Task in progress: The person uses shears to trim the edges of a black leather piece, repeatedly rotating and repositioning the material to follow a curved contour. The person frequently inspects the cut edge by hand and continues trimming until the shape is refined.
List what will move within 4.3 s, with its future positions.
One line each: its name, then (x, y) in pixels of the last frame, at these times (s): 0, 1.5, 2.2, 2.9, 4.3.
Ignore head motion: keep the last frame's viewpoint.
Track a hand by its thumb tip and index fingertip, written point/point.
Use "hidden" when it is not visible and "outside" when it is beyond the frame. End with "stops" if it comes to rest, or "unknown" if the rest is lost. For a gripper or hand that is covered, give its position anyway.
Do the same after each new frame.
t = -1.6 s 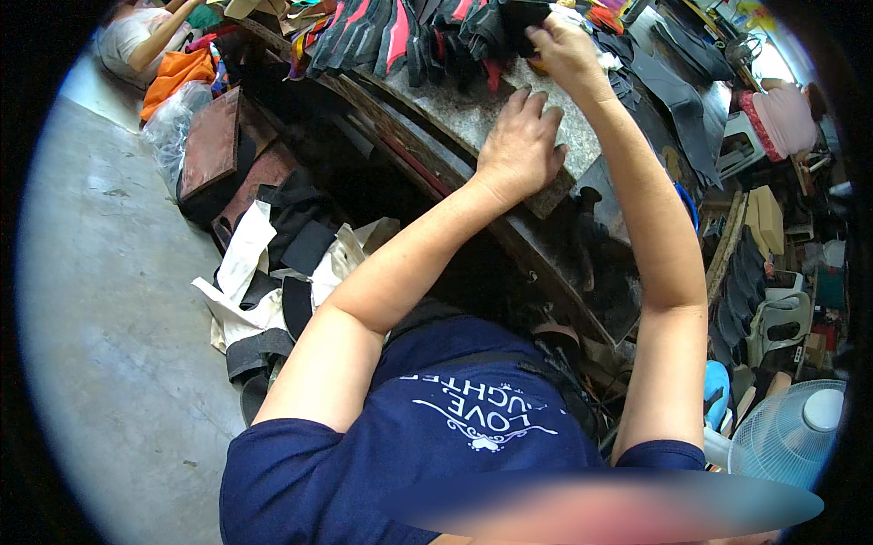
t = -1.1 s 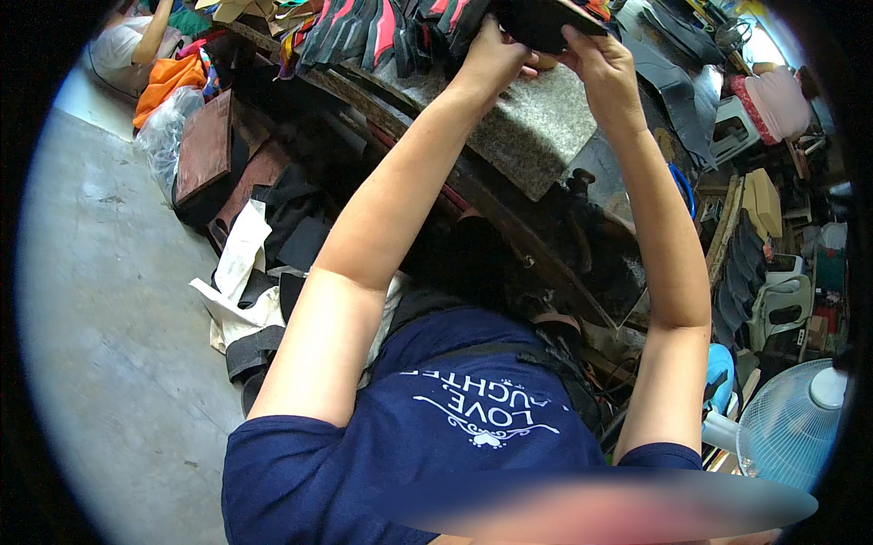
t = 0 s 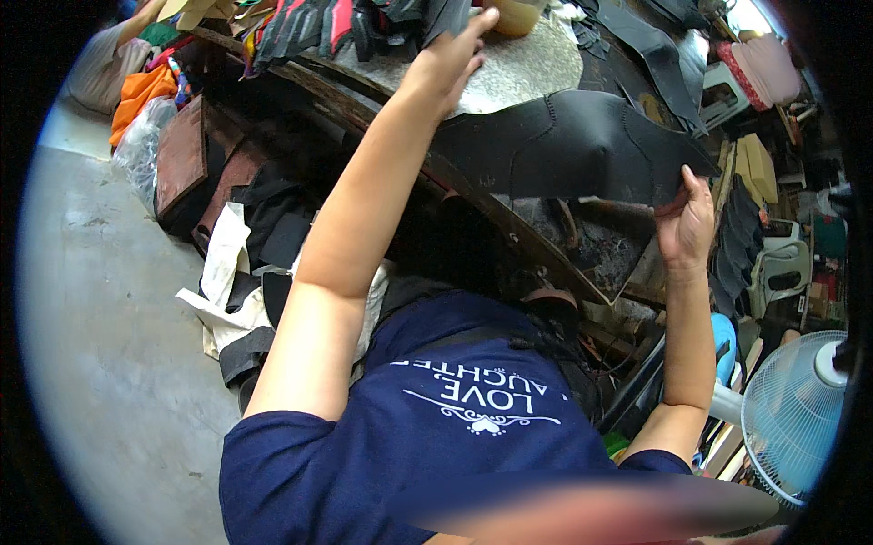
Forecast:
black stitched leather shoe upper marked 95: (573, 147) (403, 258) (459, 225) (488, 243) (458, 186)
black curved leather shoe upper: (447, 16) (515, 87) stops
shears with blue and red-black handles: hidden (654, 135) (607, 214) (572, 231) (586, 153)
left hand: (479, 14)/(475, 23) (413, 134)/(428, 175) (483, 182)/(472, 177) (519, 160)/(525, 161) (326, 97)/(352, 90)
right hand: (690, 167)/(686, 167) (663, 152)/(667, 130) (612, 248)/(599, 227) (582, 280)/(570, 244) (569, 210)/(568, 162)

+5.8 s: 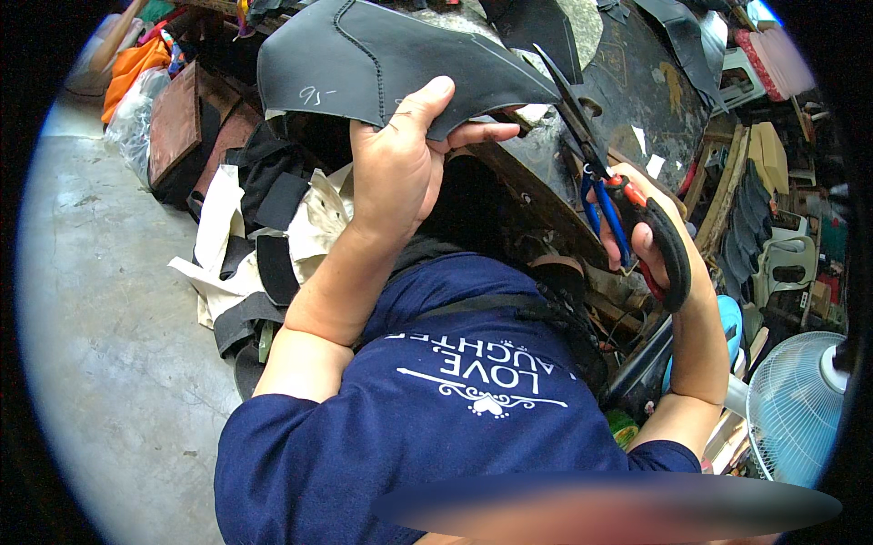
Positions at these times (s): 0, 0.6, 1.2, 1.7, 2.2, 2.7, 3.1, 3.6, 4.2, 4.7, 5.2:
black stitched leather shoe upper marked 95: (389, 65) (394, 78) (391, 75) (437, 63) (494, 58) (500, 54) (497, 54) (618, 157) (528, 127) (479, 141) (454, 145)
shears with blue and red-black handles: (600, 174) (603, 175) (690, 123) (602, 180) (578, 211) (583, 209) (587, 212) (677, 107) (619, 146) (600, 196) (610, 205)
left hand: (438, 79)/(452, 52) (446, 85)/(457, 54) (454, 103)/(443, 80) (422, 67)/(399, 20) (450, 57)/(446, 21) (452, 54)/(453, 18) (448, 64)/(452, 25) (528, 240)/(544, 216) (462, 82)/(506, 54) (486, 90)/(487, 53) (474, 94)/(491, 55)
right hand: (617, 225)/(595, 196) (640, 233)/(591, 193) (708, 137)/(671, 139) (665, 261)/(598, 207) (618, 277)/(580, 230) (618, 279)/(584, 226) (609, 277)/(592, 225) (655, 146)/(631, 112) (560, 208)/(598, 147) (632, 260)/(591, 221) (649, 271)/(602, 219)

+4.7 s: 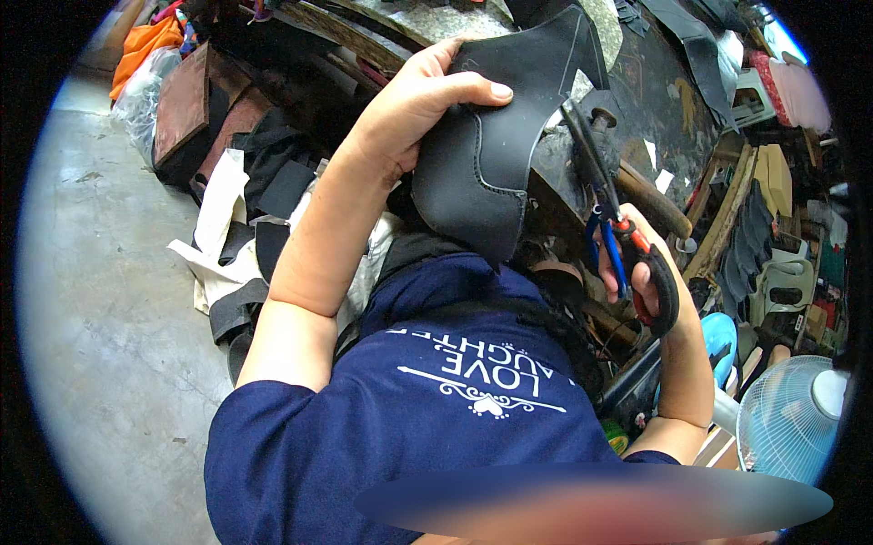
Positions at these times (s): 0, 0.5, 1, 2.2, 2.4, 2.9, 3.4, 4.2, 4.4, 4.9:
black stitched leather shoe upper marked 95: (494, 143) (468, 145) (465, 150) (442, 98) (458, 102) (395, 163) (383, 148) stops
shears with blue and red-black handles: (610, 207) (619, 217) (622, 221) (675, 103) (675, 112) stops
left hand: (506, 92)/(508, 55) (493, 95)/(512, 58) (489, 99)/(521, 65) (439, 64)/(430, 31) (454, 63)/(445, 29) (534, 133)/(557, 116) (541, 85)/(532, 65) (543, 91)/(559, 73) (542, 92)/(545, 80) (533, 78)/(533, 66)
right hand: (639, 274)/(598, 232) (655, 286)/(609, 231) (664, 285)/(611, 240) (668, 100)/(679, 71) (558, 86)/(536, 63) (566, 86)/(568, 88) (564, 76)/(556, 50) (583, 87)/(578, 70) stops

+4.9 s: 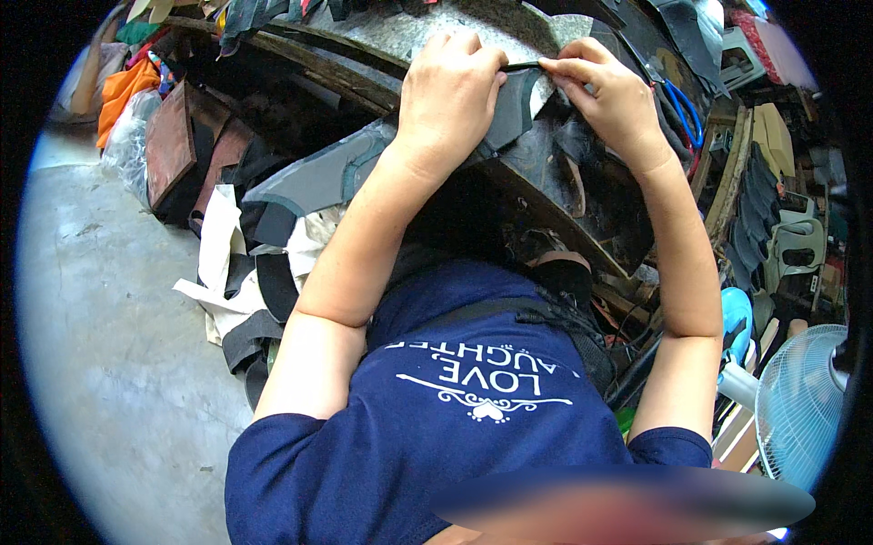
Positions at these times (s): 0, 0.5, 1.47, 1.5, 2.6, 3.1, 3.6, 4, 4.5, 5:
black stitched leather shoe upper marked 95: (355, 166) (514, 139) (597, 239) (597, 241) (584, 246) (573, 257) (564, 258) (565, 267) (563, 238) (547, 217)
left hand: (502, 74)/(500, 60) (498, 106)/(502, 93) (499, 146)/(514, 112) (501, 148)/(515, 121) (510, 160)/(522, 143) (543, 184)/(551, 169) (538, 179)/(541, 163) (552, 193)/(551, 171) (546, 164)/(551, 124) (475, 65)/(518, 101)
right hand: (558, 76)/(552, 63) (635, 101)/(576, 69) (647, 224)/(660, 212) (646, 225)/(659, 212) (612, 225)/(625, 215) (588, 208)/(598, 194) (567, 204)/(575, 184) (569, 203)/(575, 186) (580, 187)/(586, 173) (576, 177)/(585, 169)

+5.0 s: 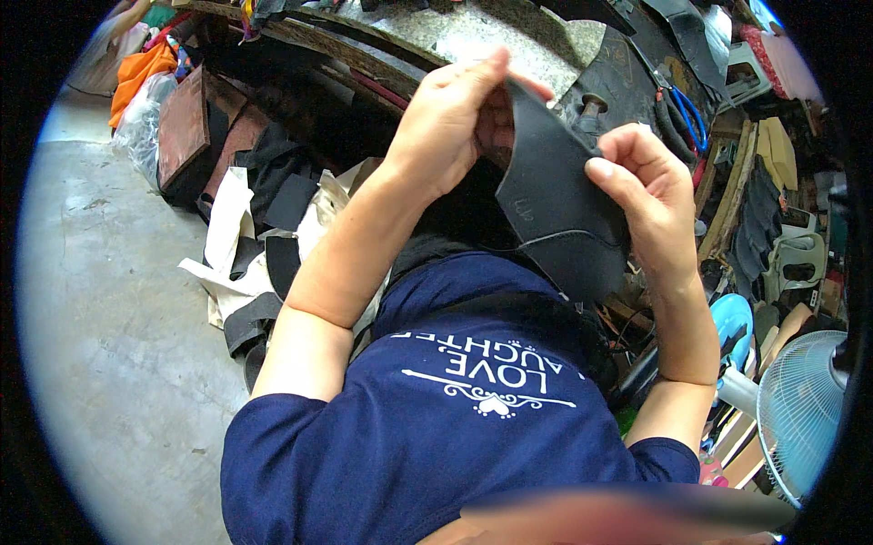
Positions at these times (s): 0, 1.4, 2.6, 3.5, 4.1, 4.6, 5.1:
black stitched leather shoe upper marked 95: (562, 202) (466, 156) (471, 148) (461, 154) (457, 158) (479, 104) (552, 171)
wooden-handled cobbler's hammer: (595, 125) (648, 94) (635, 64) (604, 49) (591, 71) (625, 129) (625, 129)
left hand: (500, 57)/(537, 94) (476, 95)/(482, 57) (479, 82)/(479, 47) (466, 92)/(466, 56) (459, 93)/(457, 47) (355, 30)/outside (521, 148)/(532, 87)
right hand: (590, 165)/(598, 158) (671, 136)/(662, 115) (651, 102)/(656, 65) (604, 89)/(602, 50) (611, 100)/(611, 71) (581, 212)/(587, 121) (587, 156)/(574, 134)

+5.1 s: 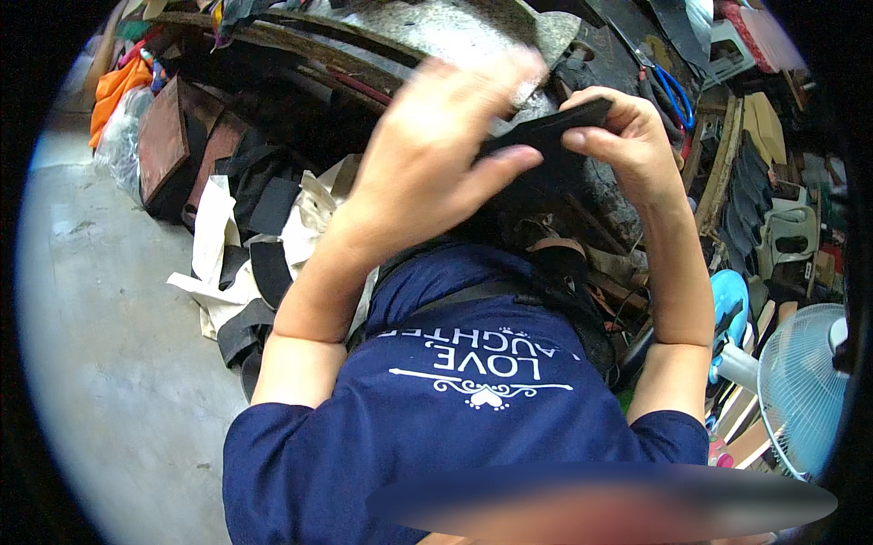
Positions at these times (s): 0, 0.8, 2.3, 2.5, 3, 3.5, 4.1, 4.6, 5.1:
black stitched leather shoe upper marked 95: (535, 157) (522, 160) (519, 171) (523, 173) (521, 170) (520, 175) (522, 178) (513, 181) (515, 138)
left hand: (501, 136)/(508, 72) (517, 109)/(515, 91) (529, 110)/(530, 101) (527, 106)/(526, 91) (539, 100)/(535, 90) (546, 97)/(541, 86) (555, 87)/(550, 82) (569, 79)/(563, 74) (482, 134)/(480, 130)
right hand: (570, 140)/(556, 118) (557, 111)/(533, 101) (545, 120)/(524, 116) (543, 122)/(521, 112) (540, 122)/(524, 121) (540, 121)/(534, 134) (541, 123)/(529, 135) (537, 123)/(528, 135) (594, 108)/(581, 96)

